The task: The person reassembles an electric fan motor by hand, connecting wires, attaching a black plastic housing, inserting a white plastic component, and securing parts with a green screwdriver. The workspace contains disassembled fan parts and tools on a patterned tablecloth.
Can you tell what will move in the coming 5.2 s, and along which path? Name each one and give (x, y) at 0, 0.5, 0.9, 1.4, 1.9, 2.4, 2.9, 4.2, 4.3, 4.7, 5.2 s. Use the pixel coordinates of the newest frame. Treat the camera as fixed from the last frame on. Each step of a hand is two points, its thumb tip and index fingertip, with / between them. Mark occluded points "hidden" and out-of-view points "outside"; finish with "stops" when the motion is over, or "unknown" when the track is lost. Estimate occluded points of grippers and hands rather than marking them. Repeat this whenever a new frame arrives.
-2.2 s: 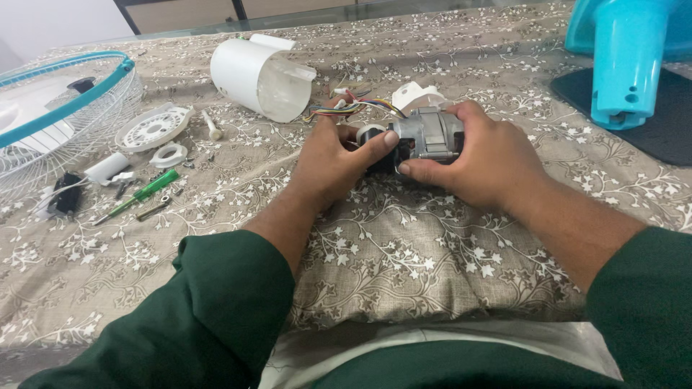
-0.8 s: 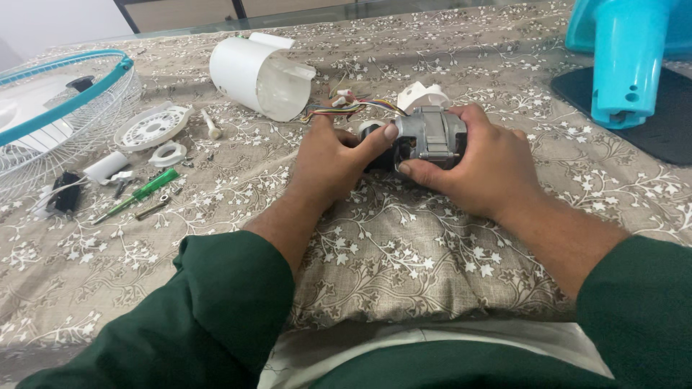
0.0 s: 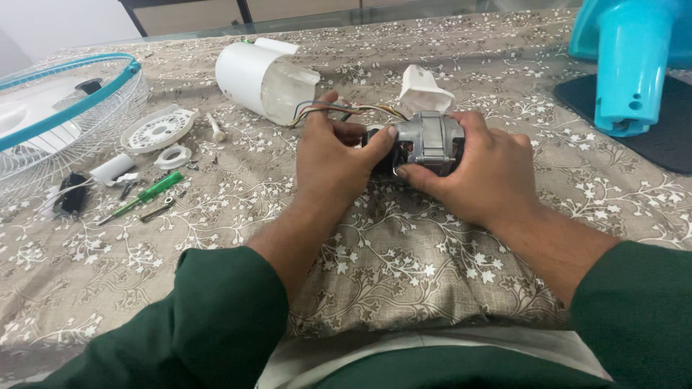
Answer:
grey metal fan motor with attached wires and white bracket: (424, 144) (424, 143) (425, 141) (424, 141) (428, 146) (430, 147) (432, 146) (434, 149) (436, 149) (435, 149) (434, 155)
left hand: (392, 132)/(332, 101) (391, 128)/(336, 66) (397, 134)/(332, 97) (392, 135)/(336, 107) (396, 147)/(344, 91) (402, 157)/(344, 89) (399, 156)/(362, 116) (414, 172)/(390, 144) (415, 174)/(386, 142) (414, 174)/(387, 142) (414, 175)/(371, 120)
right hand: (405, 180)/(461, 122) (405, 177)/(459, 119) (404, 178)/(459, 121) (404, 179)/(458, 118) (411, 186)/(464, 109) (451, 114)/(501, 95) (481, 84)/(466, 68) (447, 100)/(444, 74) (451, 100)/(449, 75) (453, 105)/(455, 77) (431, 102)/(485, 79)

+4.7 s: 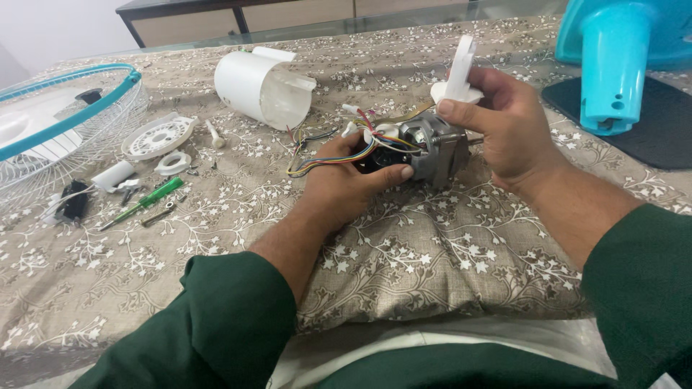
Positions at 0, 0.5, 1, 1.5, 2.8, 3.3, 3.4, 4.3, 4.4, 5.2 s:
grey metal fan motor with attached wires and white bracket: (428, 151) (427, 157) (429, 153) (432, 153) (428, 151) (429, 151) (428, 152) (423, 148) (423, 148) (410, 138)
left hand: (408, 176)/(382, 145) (409, 177)/(365, 123) (404, 167)/(372, 130) (408, 174)/(386, 139) (399, 165)/(364, 129) (401, 166)/(355, 122) (402, 166)/(360, 115) (393, 153)/(368, 122) (390, 152)/(366, 121) (368, 122)/(357, 123)
right hand: (445, 108)/(446, 81) (423, 105)/(476, 83) (459, 111)/(480, 83) (476, 105)/(479, 72) (466, 100)/(466, 83) (484, 97)/(466, 81) (485, 97)/(466, 81) (445, 146)/(469, 158) (424, 190)/(468, 152) (442, 140)/(463, 148)

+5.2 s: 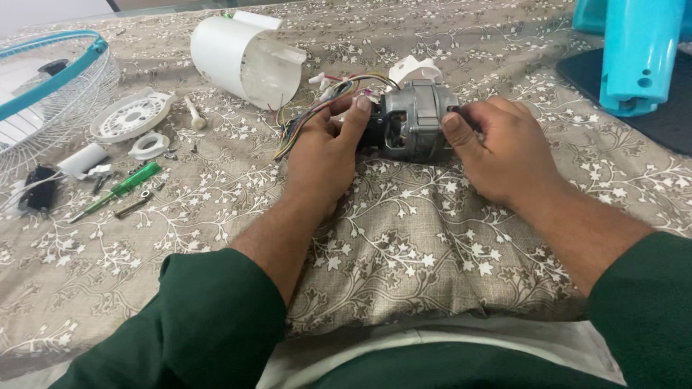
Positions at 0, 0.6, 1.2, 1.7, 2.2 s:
grey metal fan motor with attached wires and white bracket: (411, 122) (411, 119) (408, 114) (404, 103) (404, 98)
left hand: (365, 105)/(353, 105) (365, 120)/(345, 98) (279, 35)/(296, 56) outside outside
right hand: (446, 125)/(468, 133) (442, 127)/(466, 126) (438, 130)/(463, 117) (429, 127)/(452, 114) (432, 129)/(448, 116)

